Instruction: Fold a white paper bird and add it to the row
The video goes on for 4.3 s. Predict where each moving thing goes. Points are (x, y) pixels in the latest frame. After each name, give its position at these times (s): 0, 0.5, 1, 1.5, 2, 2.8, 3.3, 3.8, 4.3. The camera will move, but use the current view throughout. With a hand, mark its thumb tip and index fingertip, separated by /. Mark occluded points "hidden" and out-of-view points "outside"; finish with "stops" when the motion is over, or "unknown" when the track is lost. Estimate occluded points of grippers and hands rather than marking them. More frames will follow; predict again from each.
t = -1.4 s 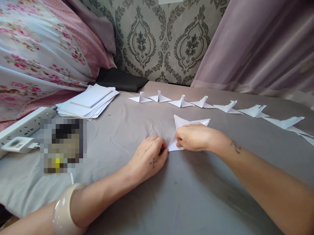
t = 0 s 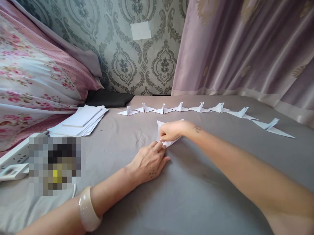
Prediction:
partly folded white paper bird: (168, 131) (170, 132) (167, 131) (165, 132) (165, 133) (164, 134) stops
left hand: (170, 157)/(165, 151) (171, 158)/(168, 146) (172, 159)/(169, 144) (171, 159)/(169, 148) (170, 159)/(170, 146) (157, 151)/(157, 149) (156, 145)/(156, 147) (157, 145)/(157, 146) (154, 143)/(155, 142)
right hand: (164, 141)/(168, 143) (185, 137)/(181, 135) (179, 141)/(178, 128) (179, 143)/(175, 132) (179, 146)/(174, 134) (181, 151)/(169, 141) (180, 149)/(171, 143) (175, 153)/(165, 148) (172, 154)/(165, 147)

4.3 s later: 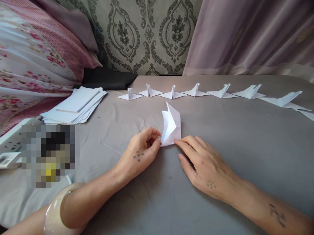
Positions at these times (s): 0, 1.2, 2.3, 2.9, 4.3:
partly folded white paper bird: (171, 127) (172, 124) (172, 127) (168, 126) (181, 129)
left hand: (161, 139)/(162, 137) (170, 144)/(174, 144) (152, 133)/(158, 134) (146, 129)/(153, 130) (163, 146)/(169, 128)
right hand: (183, 155)/(174, 144) (194, 149)/(180, 138) (181, 157)/(169, 145) (167, 160)/(164, 150) (203, 149)/(192, 142)

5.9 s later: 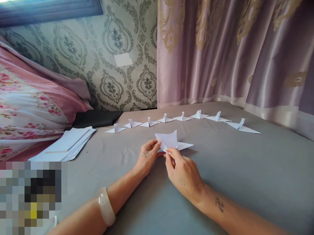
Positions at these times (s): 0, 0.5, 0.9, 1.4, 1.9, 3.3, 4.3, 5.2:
left hand: (164, 140)/(166, 142) (166, 144)/(169, 144) (169, 152)/(175, 150) (161, 142)/(168, 146) (159, 143)/(165, 141) (162, 156)/(166, 151) (162, 154)/(165, 143) (163, 148)/(165, 149)
right hand: (169, 156)/(165, 153) (171, 152)/(171, 156) (172, 153)/(173, 157) (177, 144)/(176, 137) (174, 150)/(173, 139) (176, 152)/(170, 144) (176, 153)/(169, 148) (172, 150)/(170, 146)

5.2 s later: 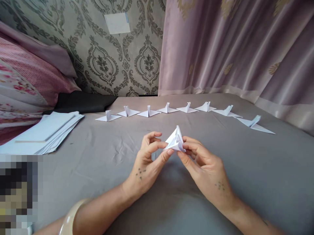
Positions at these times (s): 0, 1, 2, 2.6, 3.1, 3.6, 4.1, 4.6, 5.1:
partly folded white paper bird: (176, 141) (178, 154) (181, 160) (181, 168) (176, 156) (176, 152) (172, 146) (172, 148) (168, 144)
left hand: (170, 151)/(171, 151) (178, 158)/(181, 159) (181, 162)/(187, 165) (182, 166)/(186, 171) (176, 157)/(176, 160) (179, 156)/(176, 161) (173, 150)/(169, 161) (173, 150)/(170, 164) (169, 145)/(168, 145)
right hand: (181, 153)/(180, 148) (182, 152)/(178, 153) (180, 158)/(178, 163) (183, 155)/(178, 158) (177, 155)/(171, 152) (177, 153)/(174, 146) (176, 152)/(174, 157) (179, 147)/(178, 160) (176, 151)/(173, 164)

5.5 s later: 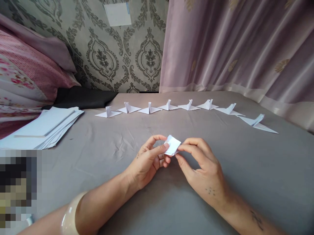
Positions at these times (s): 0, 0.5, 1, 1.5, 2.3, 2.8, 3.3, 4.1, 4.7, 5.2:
partly folded white paper bird: (172, 146) (183, 134) (239, 48) (212, 53) (206, 69) (188, 90) (188, 84) (183, 84) (179, 73) (179, 74)
left hand: (171, 143)/(167, 140) (180, 135)/(178, 127) (229, 55)/(223, 59) (211, 42)/(212, 44) (205, 53)/(204, 56) (189, 62)/(185, 73) (198, 79)/(189, 88) (187, 77)/(179, 81) (180, 57)/(177, 65) (176, 56)/(177, 66)
right hand: (182, 153)/(178, 151) (196, 139)/(191, 136) (249, 63)/(250, 45) (224, 47)/(218, 31) (215, 56)/(208, 55) (188, 73)/(184, 80) (197, 72)/(191, 80) (190, 79)/(189, 81) (179, 83)/(177, 87) (181, 82)/(177, 85)

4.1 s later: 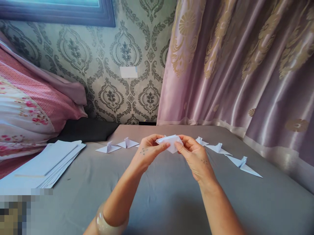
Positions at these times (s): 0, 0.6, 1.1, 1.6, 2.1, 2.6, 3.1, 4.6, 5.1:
partly folded white paper bird: (171, 143) (167, 140) (167, 141) (169, 144) (171, 145) (173, 145) (166, 194) (162, 190) (162, 190)
left hand: (173, 142)/(168, 140) (166, 135)/(165, 135) (164, 133)/(166, 134) (166, 134)/(169, 135) (167, 135)/(170, 133) (171, 137)/(170, 133) (166, 185)/(164, 177) (158, 196)/(160, 187) (158, 196)/(156, 196)
right hand: (175, 141)/(176, 138) (167, 148)/(166, 144) (168, 149)/(166, 145) (174, 145)/(168, 144) (179, 143)/(173, 143) (180, 142)/(175, 140) (176, 187)/(175, 188) (169, 196)/(165, 187) (169, 194)/(168, 196)

